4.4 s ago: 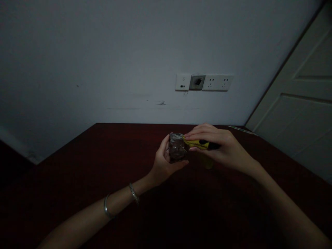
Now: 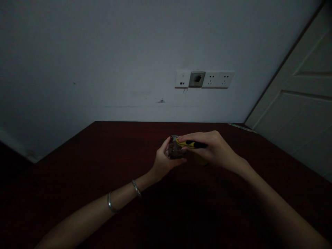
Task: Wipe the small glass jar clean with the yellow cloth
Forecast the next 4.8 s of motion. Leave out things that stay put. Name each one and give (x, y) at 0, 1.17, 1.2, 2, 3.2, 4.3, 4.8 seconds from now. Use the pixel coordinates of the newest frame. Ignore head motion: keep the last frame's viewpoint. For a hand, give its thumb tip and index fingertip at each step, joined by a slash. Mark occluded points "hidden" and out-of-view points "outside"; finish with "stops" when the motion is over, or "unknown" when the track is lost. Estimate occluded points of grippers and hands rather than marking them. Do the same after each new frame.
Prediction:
yellow cloth with black trim: (191, 145) (197, 150) (200, 149) (196, 146) (202, 146) (193, 150) (192, 145)
left hand: (187, 161)/(173, 136) (186, 160)/(174, 137) (186, 160)/(174, 138) (184, 154)/(171, 135) (186, 158)/(173, 138) stops
right hand: (185, 149)/(178, 141) (189, 157)/(180, 151) (190, 153)/(182, 147) (187, 150)/(180, 142) (191, 148)/(184, 140) (191, 151)/(180, 151) (190, 144)/(178, 141)

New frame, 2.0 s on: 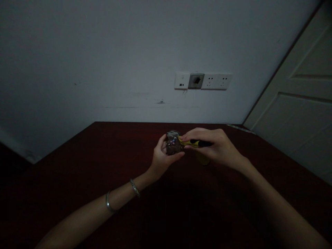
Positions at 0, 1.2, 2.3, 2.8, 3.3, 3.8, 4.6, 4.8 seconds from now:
yellow cloth with black trim: (196, 145) (201, 145) (193, 150) (192, 145) (190, 151) (191, 156) (186, 156) (187, 155)
left hand: (184, 154)/(172, 136) (186, 158)/(173, 138) stops
right hand: (187, 149)/(181, 142) (191, 147)/(184, 140) (191, 150)/(181, 150) (190, 144)/(179, 141) (189, 149)/(177, 148) (186, 156)/(175, 155) (185, 153)/(174, 153) (183, 156)/(175, 157)

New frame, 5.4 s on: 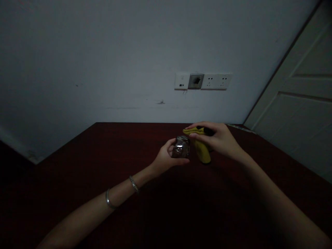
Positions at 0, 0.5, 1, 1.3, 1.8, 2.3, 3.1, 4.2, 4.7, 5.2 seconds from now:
small faceted glass jar: (181, 147) (179, 144) (179, 143) (179, 141) (180, 143) (179, 145) (178, 145) (176, 145) (177, 147) (178, 148)
yellow cloth with black trim: (201, 144) (192, 141) (190, 140) (190, 139) (193, 142) (192, 142) (203, 140) (202, 142) stops
left hand: (189, 164)/(180, 142) (188, 156)/(181, 142) (187, 148)/(183, 144) (185, 145)/(185, 144) (187, 158)/(181, 135) (187, 161)/(178, 135) (187, 163)/(176, 134) (185, 163)/(173, 135) (185, 164)/(174, 135) (186, 166)/(175, 135)
right hand: (190, 135)/(188, 129) (187, 153)/(180, 129) (182, 157)/(181, 122) (180, 154)/(183, 120) (184, 147)/(185, 120) (187, 147)/(181, 121) (198, 132)/(191, 124) (191, 141)/(187, 132) (190, 144)/(187, 136) (191, 144)/(186, 136)

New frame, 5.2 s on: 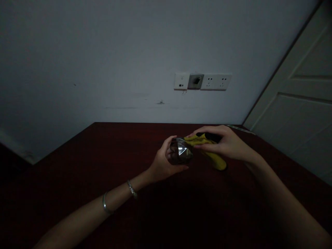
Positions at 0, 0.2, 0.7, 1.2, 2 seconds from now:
right hand: (195, 148)/(189, 139) (197, 152)/(190, 142) (196, 146)/(188, 137) (200, 149)/(190, 142) (201, 152)/(188, 146)

